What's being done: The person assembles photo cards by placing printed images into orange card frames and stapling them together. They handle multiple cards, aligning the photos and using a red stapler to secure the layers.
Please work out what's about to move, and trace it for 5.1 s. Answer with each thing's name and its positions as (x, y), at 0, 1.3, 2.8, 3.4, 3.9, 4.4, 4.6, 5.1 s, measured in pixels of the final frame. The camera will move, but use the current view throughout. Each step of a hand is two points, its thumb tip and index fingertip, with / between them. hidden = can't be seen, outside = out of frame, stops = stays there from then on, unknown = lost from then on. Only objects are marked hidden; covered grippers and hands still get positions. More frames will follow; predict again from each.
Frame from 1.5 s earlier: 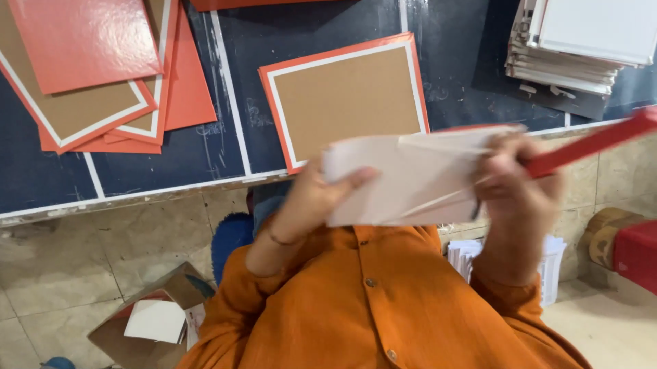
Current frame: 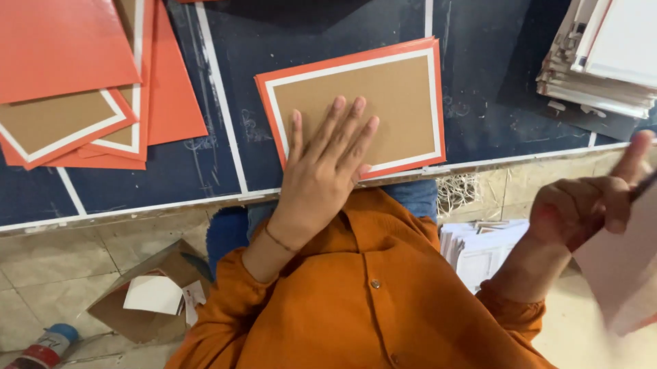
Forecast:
red utility knife: hidden (465, 144) (444, 122) (458, 110) (442, 115) (446, 113) (448, 113) (455, 112)
wedding photo sheet: (624, 261) (353, 139) (353, 122) (361, 121) (382, 113) (369, 128) (360, 125) (358, 123)
thin white tape backing strip: hidden (459, 146) (444, 131) (449, 130) (431, 128) (437, 127) (438, 126) (443, 124)
left hand: (365, 158)/(374, 120) (279, 159)/(266, 170) (278, 135)/(269, 148) (280, 124)/(274, 139) (368, 130)/(356, 148) (288, 130)/(292, 146) (280, 125)/(270, 142) (277, 126)/(271, 141)
right hand: (635, 196)/(646, 145) (442, 117)/(456, 94) (437, 102)/(445, 81) (438, 93)/(443, 79) (451, 105)/(440, 99) (450, 98)/(436, 97) (450, 101)/(437, 92) (438, 97)/(443, 79)

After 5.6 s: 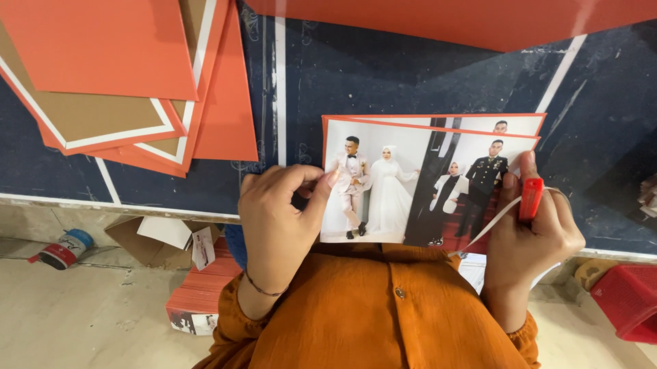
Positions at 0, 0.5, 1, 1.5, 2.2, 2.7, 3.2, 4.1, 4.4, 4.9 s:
red utility knife: (531, 199) (513, 200) (508, 196) (505, 193) (619, 253) (637, 339) (534, 230) (470, 233) (465, 233) (520, 136)
orange folding invitation card: (429, 128) (429, 128) (429, 128) (429, 128) (429, 128) (429, 128) (414, 179) (419, 196) (421, 196) (415, 192)
thin white tape backing strip: (511, 206) (499, 212) (497, 208) (497, 208) (572, 253) hidden hidden hidden hidden hidden
left hand: (334, 175)/(322, 190) (336, 173)/(324, 184) (337, 174)/(324, 185) (332, 174)/(326, 188) (334, 168)/(322, 182) (338, 169)/(323, 183) (337, 165)/(321, 179) (348, 165)/(311, 181) (351, 167)/(313, 177) (365, 209)/(358, 174)
right hand: (517, 172)/(530, 158) (520, 185)/(531, 159) (527, 196)/(526, 160) (490, 189)/(521, 158) (555, 251)/(541, 208) (639, 318)/(622, 333) (485, 235)/(491, 237) (510, 252)/(472, 210) (457, 240)/(479, 207) (540, 157)/(524, 136)

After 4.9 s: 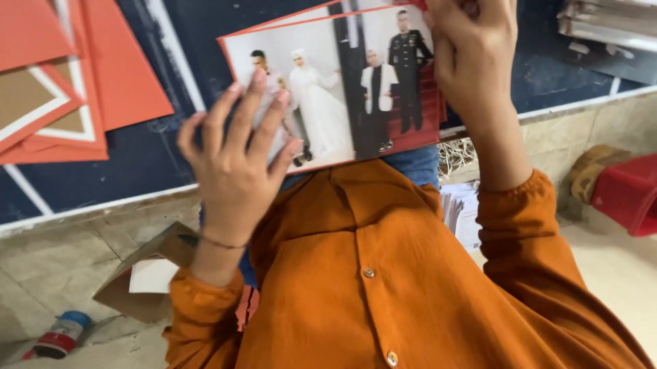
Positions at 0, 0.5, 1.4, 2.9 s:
red utility knife: (423, 5) (238, 42) (398, 141) (358, 143)
orange folding invitation card: (341, 90) (341, 90) (345, 92) (359, 88)
left hand: (303, 133)/(281, 96) (293, 169)/(280, 160) (330, 115)/(345, 98) (276, 157)/(245, 148)
right hand: (449, 18)/(427, 3) (292, 42)/(253, 35) (362, 158)/(419, 112) (366, 169)/(360, 141)

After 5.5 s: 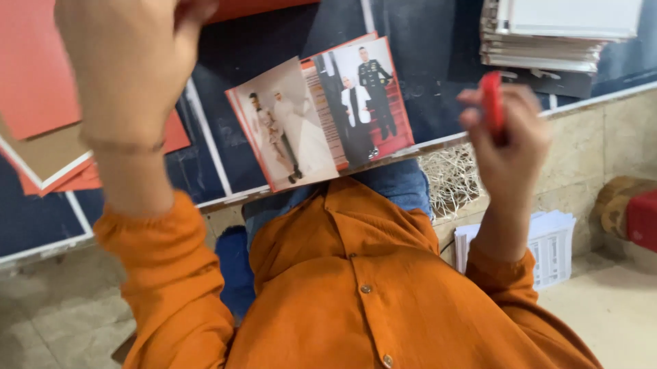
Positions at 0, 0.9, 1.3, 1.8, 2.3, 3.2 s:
red utility knife: (493, 105) (582, 8) (549, 61) (485, 166) (410, 88) hidden
wedding photo sheet: hidden (537, 10) (601, 9) (457, 43) (245, 41) (234, 73)
white-backed photo sheets: hidden hidden (623, 27) (557, 13) (449, 18) hidden
left hand: (199, 6)/outside (320, 170)/(338, 136) (361, 173)/(342, 123) (431, 74)/(434, 40) (250, 93)/(193, 41) (249, 136)/(211, 85)
right hand: (464, 109)/(469, 116) (574, 16)/(588, 37) outside/(655, 59) (467, 135)/(473, 109) (447, 64)/(428, 43) unknown

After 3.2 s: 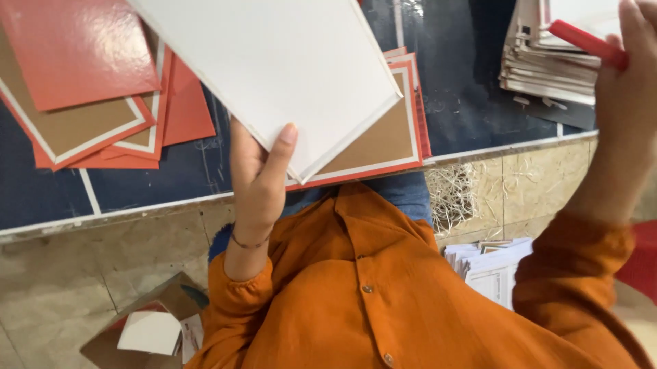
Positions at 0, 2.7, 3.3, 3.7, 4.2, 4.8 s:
red utility knife: hidden (595, 223) (566, 159) (553, 187) (454, 156) (404, 142)
orange folding invitation card: (349, 138) (349, 138) (349, 138) (334, 133) (330, 98) (330, 98)
wedding photo sheet: (277, 67) (139, 178) (424, 172) (416, 214) (341, 140) (333, 137)
left hand: (291, 126)/(258, 74) (85, 227)/(90, 191) (312, 154)/(300, 115) (350, 159)/(352, 125) (267, 146)/(260, 165) (267, 148)/(254, 164)

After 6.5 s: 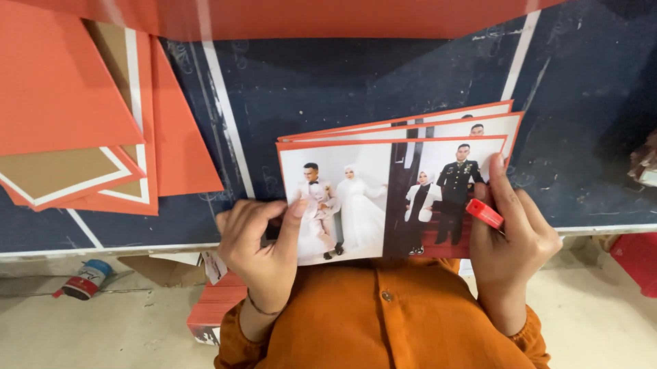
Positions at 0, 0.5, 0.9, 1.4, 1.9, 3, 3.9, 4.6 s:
red utility knife: (485, 214) (467, 205) (469, 202) (471, 199) (476, 200) (479, 191) (475, 196) (479, 198)
orange folding invitation card: (392, 142) (392, 142) (392, 142) (392, 203) (386, 200) (384, 210) (383, 209) (387, 204)
wedding photo sheet: (388, 201) (393, 202) (458, 238) (387, 208) (383, 202) (380, 214) (381, 212) (383, 208)
left hand: (303, 202)/(288, 213) (363, 273)/(338, 281) outside (294, 215)/(282, 228) (292, 212)/(282, 217) (289, 236)/(289, 241) (292, 223)/(288, 233) (300, 213)/(286, 227)
right hand: (487, 181)/(499, 161) (482, 182)/(490, 159) (489, 192)/(490, 158) (493, 189)/(486, 159) (486, 178)/(488, 157) (498, 190)/(484, 152) (485, 188)/(484, 157) (495, 187)/(493, 160)

